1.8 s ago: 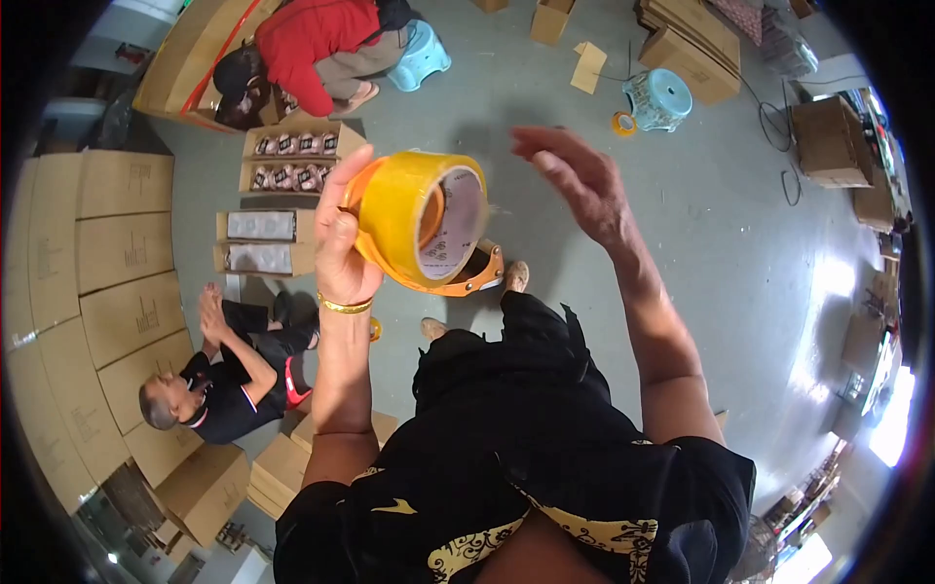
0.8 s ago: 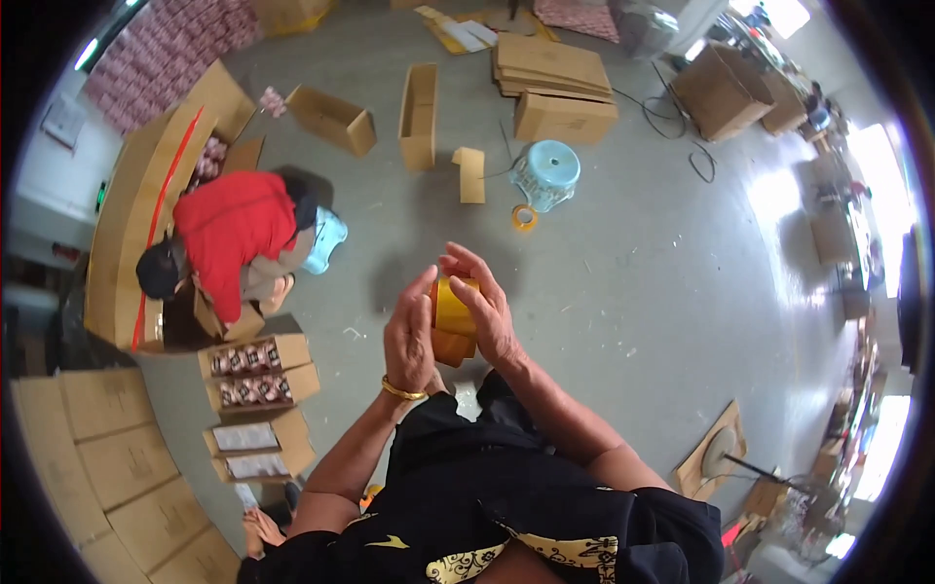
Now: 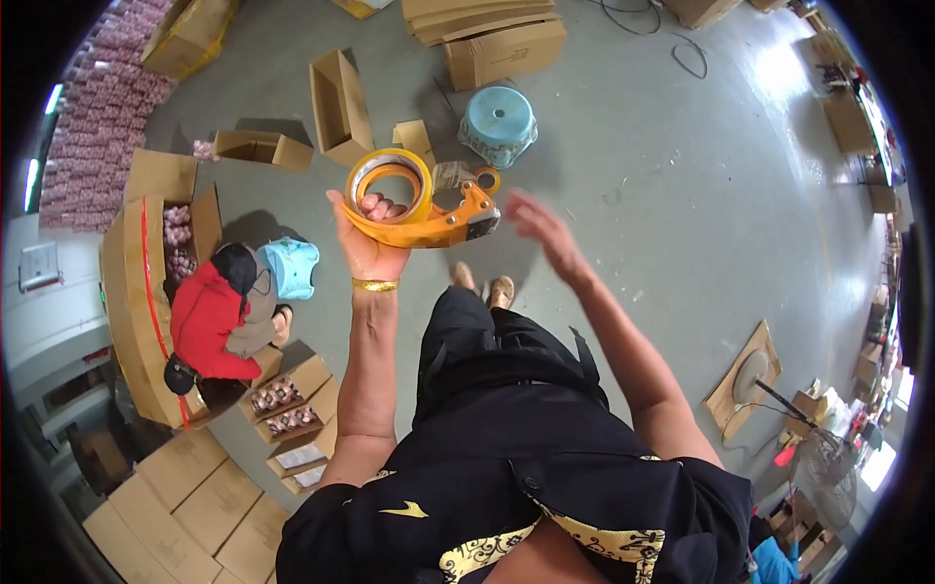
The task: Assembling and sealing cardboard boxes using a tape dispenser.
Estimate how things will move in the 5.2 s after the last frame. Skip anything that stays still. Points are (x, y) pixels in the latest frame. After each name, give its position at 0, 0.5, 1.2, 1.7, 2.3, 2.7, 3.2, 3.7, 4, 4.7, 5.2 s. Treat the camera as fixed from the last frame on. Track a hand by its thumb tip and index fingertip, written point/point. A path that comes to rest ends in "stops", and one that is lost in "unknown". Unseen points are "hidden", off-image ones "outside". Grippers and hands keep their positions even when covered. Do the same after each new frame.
orange tape dispenser with tape roll: (416, 204) (490, 128) (544, 28) outside outside (442, 2) (442, 2) (442, 2) (442, 2) (442, 2) (433, 3)
left hand: (328, 195)/(359, 204) (419, 113)/(457, 107) (539, 6)/(529, 17) (519, 4)/outside (444, 9)/(442, 1) (445, 13)/outside (453, 54)/(447, 29) (450, 48)/(460, 21) (450, 55)/(457, 27) (445, 59)/(432, 51) (435, 6)/(423, 2)
right hand: (528, 210)/(513, 194) (492, 125)/(493, 112) (566, 36)/(532, 31) outside/(507, 7) (516, 30)/(519, 13) (533, 31)/(535, 25) (557, 37)/(552, 29) (554, 37)/(556, 31) (550, 36)/(553, 31) (535, 36)/(535, 30) (539, 33)/(538, 30)

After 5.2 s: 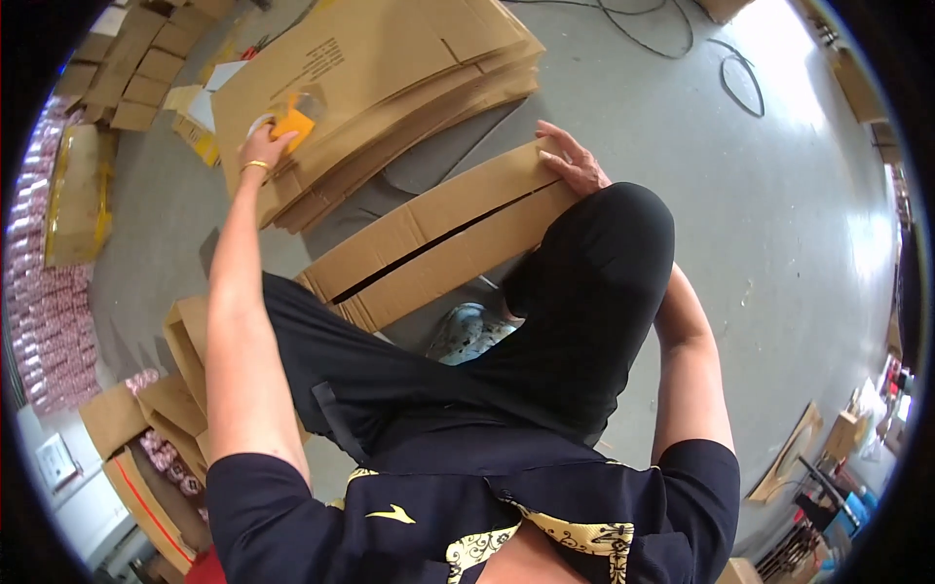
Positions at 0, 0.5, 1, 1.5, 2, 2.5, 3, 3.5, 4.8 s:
orange tape dispenser with tape roll: (289, 126) (450, 200) (454, 207) (469, 213) (426, 232) (450, 231) (447, 226) (329, 296) (300, 342)
long narrow cardboard box: (438, 241) (494, 222) (540, 228) (540, 228) (540, 228) (540, 228) (483, 239) (420, 252) (385, 297)
left hand: (295, 132)/(274, 128) (431, 181)/(433, 196) (439, 202)/(436, 216) (457, 215)/(451, 218) (417, 224)/(405, 238) (444, 220)/(425, 239) (434, 222)/(414, 240) (309, 301)/(305, 309) (303, 328)/(300, 328)
right hand: (550, 151)/(541, 135) (561, 142)/(548, 131) (584, 125)/(568, 130) (501, 191)/(498, 200) (628, 144)/(627, 150) (581, 168)/(585, 168) (539, 154)/(559, 118) (538, 157)/(556, 119) (581, 140)/(582, 143)

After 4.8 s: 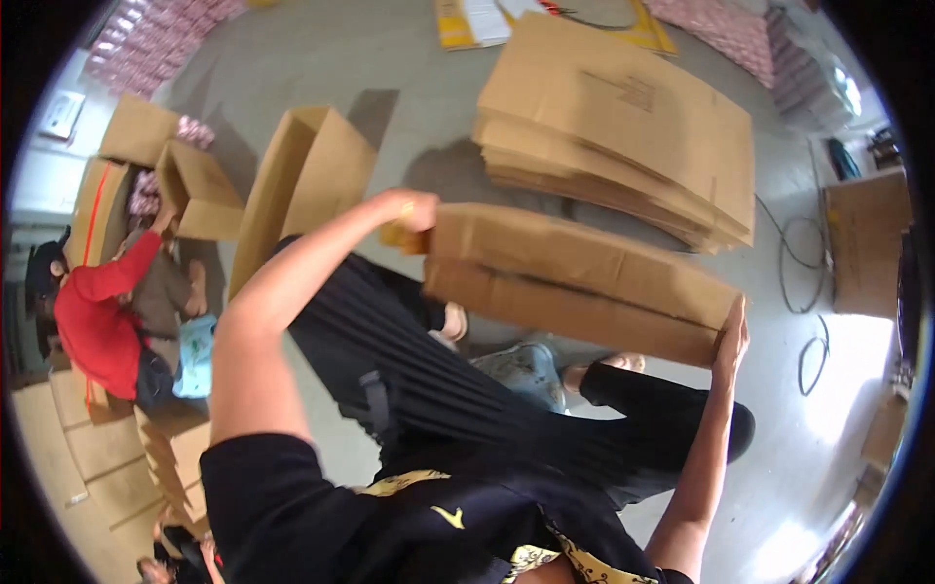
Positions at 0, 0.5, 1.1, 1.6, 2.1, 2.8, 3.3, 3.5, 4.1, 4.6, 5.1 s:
orange tape dispenser with tape roll: (405, 237) (353, 184) (312, 379) hidden hidden hidden hidden hidden hidden hidden hidden
long narrow cardboard box: (577, 280) (553, 138) (329, 226) (345, 156) stops
long narrow cardboard box: (621, 117) (621, 117) (621, 117) (621, 117) (655, 97) (676, 133) (694, 143) (656, 134) (612, 242) (660, 274) (648, 265)
left hand: (420, 229)/(414, 226) (351, 154)/(365, 161) (287, 355)/(302, 352) (383, 425)/(384, 404) (416, 168)/(422, 177) (522, 138)/(505, 122) (535, 117)/(527, 116) (508, 142)/(507, 127) (462, 192)/(465, 181) (580, 247)/(580, 236) (577, 192)/(572, 187)
right hand: (740, 303)/(730, 304) (775, 237)/(745, 209) (389, 146)/(410, 117) (697, 192)/(717, 185) (748, 196)/(765, 215) (745, 209)/(774, 225) (782, 236)/(780, 258) (795, 261)/(771, 266) (655, 268)/(680, 227) (647, 304)/(667, 261) (647, 296)/(652, 273)

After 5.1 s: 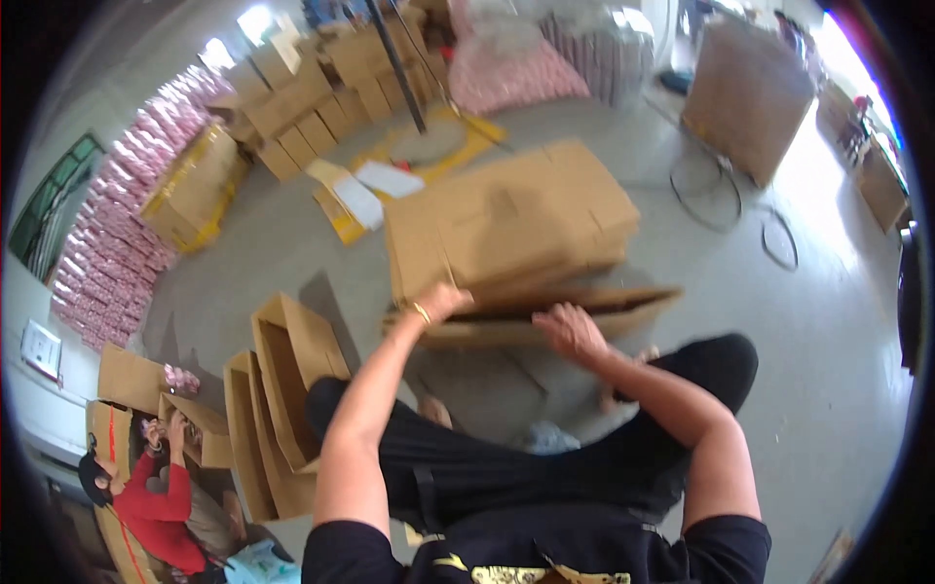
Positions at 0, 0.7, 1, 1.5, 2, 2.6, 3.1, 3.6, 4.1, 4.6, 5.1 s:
long narrow cardboard box: (526, 318) (520, 330) (505, 330) (508, 335) (513, 331) (508, 343) (521, 342) (523, 336) (538, 349) (547, 341) (566, 336)
left hand: (463, 304)/(459, 302) (405, 312)/(388, 299) (391, 321)/(378, 314) (422, 372)/(422, 365) (451, 375)/(449, 351) (452, 375)/(456, 349) (435, 364)/(409, 332) (505, 336)/(484, 302) (511, 351)/(493, 332) (339, 428)/(341, 427) (403, 456)/(400, 472)
right hand: (551, 336)/(541, 320) (645, 328)/(654, 312) (618, 314)/(616, 297) (600, 342)/(605, 332) (591, 332)/(584, 302) (519, 360)/(523, 311) (531, 361)/(530, 319) (535, 358)/(527, 320) (605, 307)/(625, 285) (622, 301)/(639, 281) (637, 305)/(646, 284)

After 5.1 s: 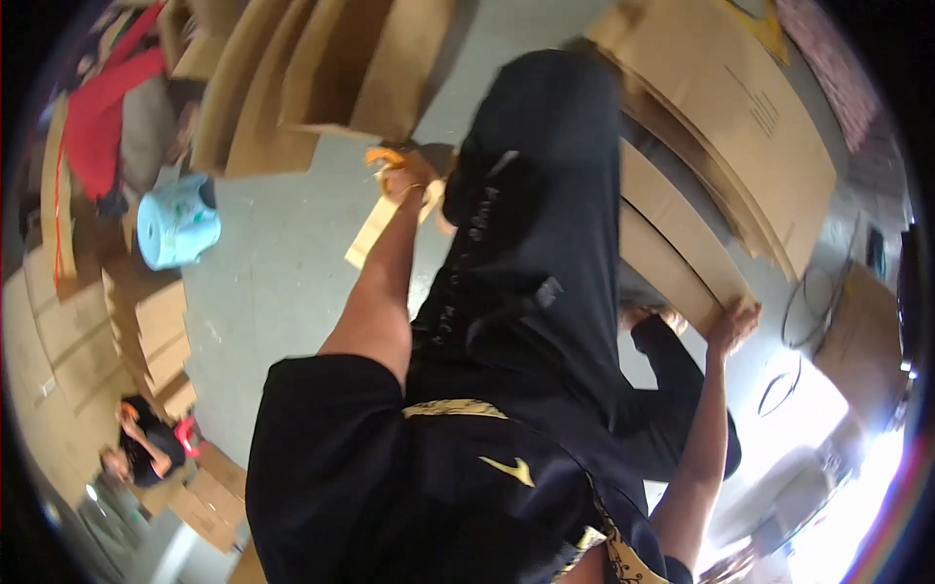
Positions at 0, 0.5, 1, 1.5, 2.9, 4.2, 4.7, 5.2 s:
orange tape dispenser with tape roll: (392, 168) (441, 103) (718, 265) (706, 245) (710, 253) (504, 102) (435, 93) (492, 101)
long narrow cardboard box: (679, 241) (671, 239) (700, 288) (731, 320) (731, 320) (661, 236) (641, 225) (669, 237)
left hand: (415, 161)/(397, 174) (330, 112)/(333, 88) (725, 221)/(706, 217) (709, 190)/(697, 194) (702, 201)/(670, 190) (457, 68)/(432, 63) (397, 78)/(377, 77) (523, 127)/(513, 117)
right hand: (736, 303)/(753, 302) (737, 291)/(757, 299) (733, 284)/(753, 294) (733, 267)/(713, 254) (753, 314)/(748, 310) (745, 287)/(763, 293) stops

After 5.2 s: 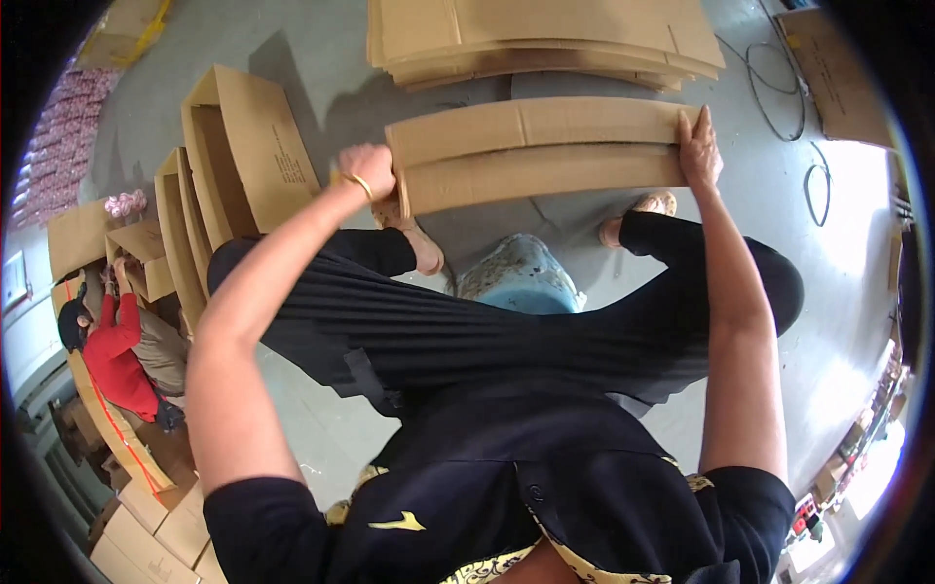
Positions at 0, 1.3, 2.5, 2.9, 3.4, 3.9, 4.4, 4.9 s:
orange tape dispenser with tape roll: (339, 175) (351, 171) (186, 298) (204, 288) (177, 330) (158, 363) (311, 135) hidden
long narrow cardboard box: (248, 153) (248, 153) (248, 153) (232, 183) (193, 241) (182, 228) stops
long narrow cardboard box: (541, 150) (484, 189) (228, 77) (226, 134) (195, 193) (193, 161) stops
open narrow cardboard box: (180, 234) (180, 234) (198, 247) (201, 238) (167, 279) stops
left hand: (385, 169)/(376, 167) (368, 146)/(364, 126) (207, 267)/(201, 269) (224, 214)/(217, 237) (191, 286)/(189, 287) (137, 367)/(132, 357) (304, 154)/(294, 130) (332, 68)/(326, 62)
right hand: (681, 118)/(705, 110) (627, 187)/(614, 176) (274, 20)/(301, 7) (308, 114)/(315, 105) (240, 192)/(243, 185) (548, 8)/(548, 0) (679, 39)/(700, 48) (679, 56)/(696, 65)

